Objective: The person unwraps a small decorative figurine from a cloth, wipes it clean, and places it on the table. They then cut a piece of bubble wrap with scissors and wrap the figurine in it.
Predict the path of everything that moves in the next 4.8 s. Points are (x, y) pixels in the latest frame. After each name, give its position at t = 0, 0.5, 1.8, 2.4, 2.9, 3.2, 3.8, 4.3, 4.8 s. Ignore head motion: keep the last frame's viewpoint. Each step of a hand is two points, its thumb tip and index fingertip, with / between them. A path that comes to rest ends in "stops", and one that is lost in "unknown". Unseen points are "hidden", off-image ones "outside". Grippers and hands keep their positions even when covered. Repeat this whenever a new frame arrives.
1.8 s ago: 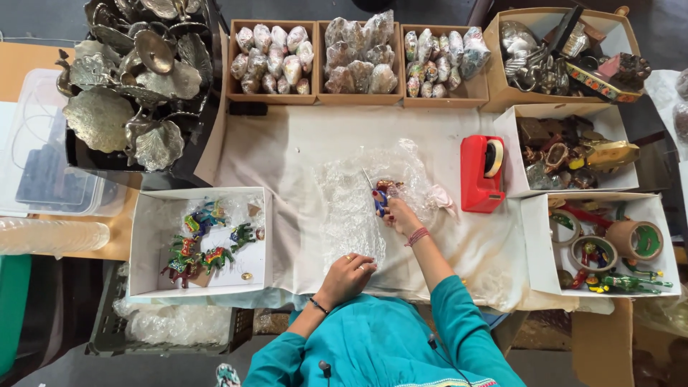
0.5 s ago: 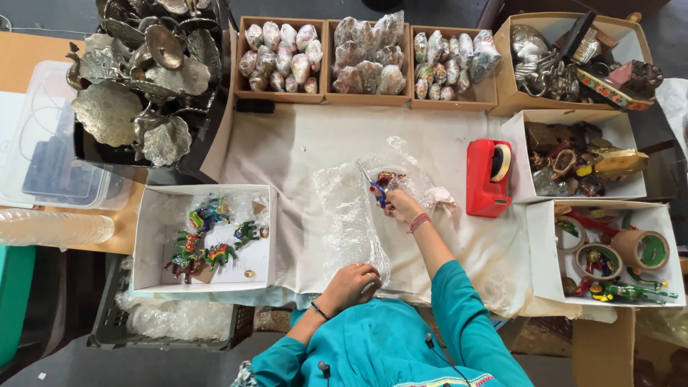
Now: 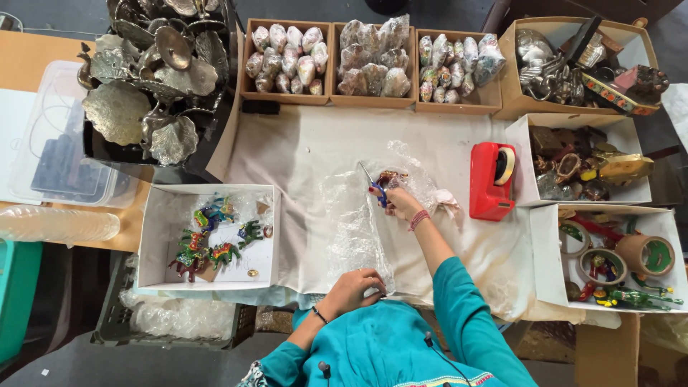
blue-handled scissors: (374, 186) (374, 186) (408, 250) (422, 253) (397, 225) (413, 173) (397, 166) (437, 175) (460, 173)
small red elephant figurine: (391, 178) (391, 178) (391, 178) (391, 178) (391, 178) (391, 178) (399, 176) (421, 170) (444, 164)
clear bubble wrap sheet: (368, 213) (368, 212) (411, 194) (411, 192) (394, 197) (382, 197) (384, 185) (400, 177) (395, 183)
left hand: (381, 296)/(383, 293) (381, 296)/(381, 292) (362, 223)/(358, 222) (390, 241)/(391, 216) (390, 253)/(385, 224) (378, 237)/(368, 229) (378, 219)/(381, 195) (410, 197)/(412, 174) (418, 201)/(425, 182)
right hand: (372, 189)/(383, 196) (369, 192)/(380, 199) (391, 261)/(412, 246) (414, 260)/(426, 252) (388, 233)/(398, 219) (415, 188)/(422, 169) (398, 179)/(404, 163) (423, 183)/(435, 172) (445, 173)/(468, 167)

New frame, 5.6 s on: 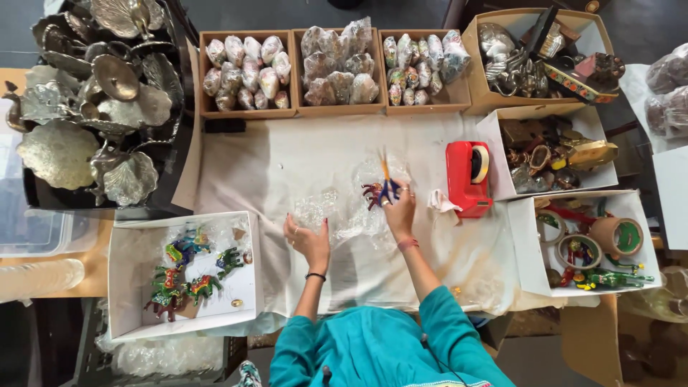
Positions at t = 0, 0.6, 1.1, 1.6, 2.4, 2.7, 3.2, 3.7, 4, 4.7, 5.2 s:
blue-handled scissors: (388, 183) (384, 271) (362, 259) (357, 251) (360, 253) (361, 254) (358, 252) (356, 247) (353, 240) (346, 228) (340, 220)
left hand: (326, 219)/(287, 215) (321, 233)/(318, 235) (309, 234)/(308, 238) (306, 234)/(303, 237) (341, 239)/(348, 239) (341, 233)/(342, 231) (340, 233)/(340, 233) (340, 235)/(342, 233) (339, 234)/(340, 233) (334, 237)/(332, 236) (332, 239)/(330, 240)
right hand: (382, 194)/(393, 181) (386, 279)/(385, 275) (374, 258)/(360, 266) (368, 249)/(357, 255) (368, 255)/(363, 259) (363, 257)/(359, 259) (359, 252)/(357, 255) (362, 245)/(354, 251) (360, 241)/(353, 243) (349, 236)/(343, 237) (342, 223)/(341, 231)

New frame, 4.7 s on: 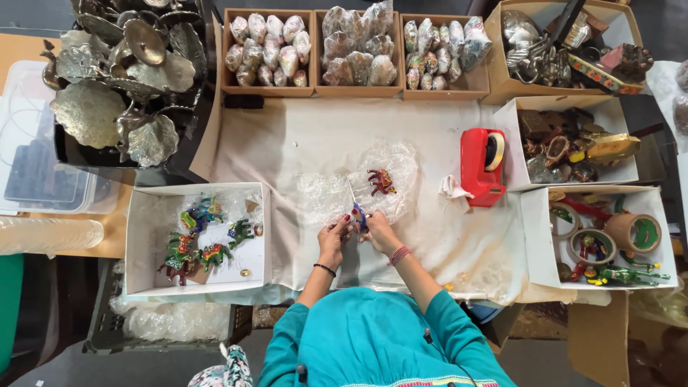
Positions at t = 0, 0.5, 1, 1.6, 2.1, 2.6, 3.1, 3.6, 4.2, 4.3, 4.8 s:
blue-handled scissors: (358, 209) (353, 199) (352, 195) (440, 239) (434, 228) (449, 233) stops
small red elephant figurine: (382, 182) (382, 182) (382, 182) (382, 182) (382, 182) (382, 182) (385, 179) (410, 181) (407, 181) (408, 183) (404, 202)
clear bubble wrap sheet: (369, 190) (366, 187) (365, 189) (384, 179) (384, 179) (384, 179) (379, 175) (391, 184) (391, 184) (391, 184) (395, 191)
clear bubble wrap offcut: hidden hidden hidden (328, 218) (302, 208) (247, 197) (238, 196) (238, 196) (238, 206) stops
left hand: (346, 217)/(344, 217) (344, 219)/(342, 220) (345, 226)/(346, 227) (329, 240)/(335, 237) (319, 226)/(310, 221) (264, 216)/(266, 204) (359, 183)/(340, 175) (290, 190)/(296, 188) (246, 231)/(240, 225) (239, 231)/(234, 222) (343, 219)/(341, 211)
right hand: (360, 218)/(355, 218) (355, 203)/(353, 212) (351, 199)/(354, 206) (442, 254)/(450, 241) (439, 234)/(439, 233) (388, 189)/(394, 181) (377, 190)/(389, 171) (403, 189)/(408, 179) (401, 187)/(407, 179) (401, 189)/(406, 181) (412, 200)/(394, 195)

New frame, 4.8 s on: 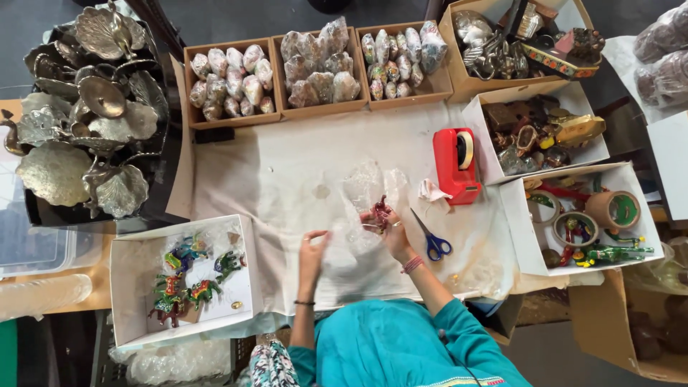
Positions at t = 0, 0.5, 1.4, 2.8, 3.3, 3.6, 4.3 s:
small red elephant figurine: (378, 215) (385, 207) (388, 212) (379, 196) (376, 190) (363, 192) (382, 196)
clear bubble wrap sheet: (371, 204) (365, 202) (360, 208) (348, 202) (336, 200) (332, 207) (345, 221)
clear bubble wrap offcut: (218, 236) (218, 236) (187, 238) (209, 226) stops
left hand: (325, 239)/(322, 232) (310, 236)/(307, 240) (202, 266)/(191, 260) (337, 226)/(338, 224) (294, 229)/(279, 228) (359, 235)/(351, 221) (310, 225)/(306, 223)
right hand: (389, 212)/(372, 208) (385, 210)/(380, 204) (385, 216)/(386, 210) (377, 201)/(380, 189) (373, 193)/(379, 183) (363, 197)/(367, 185) (384, 196)/(380, 194)

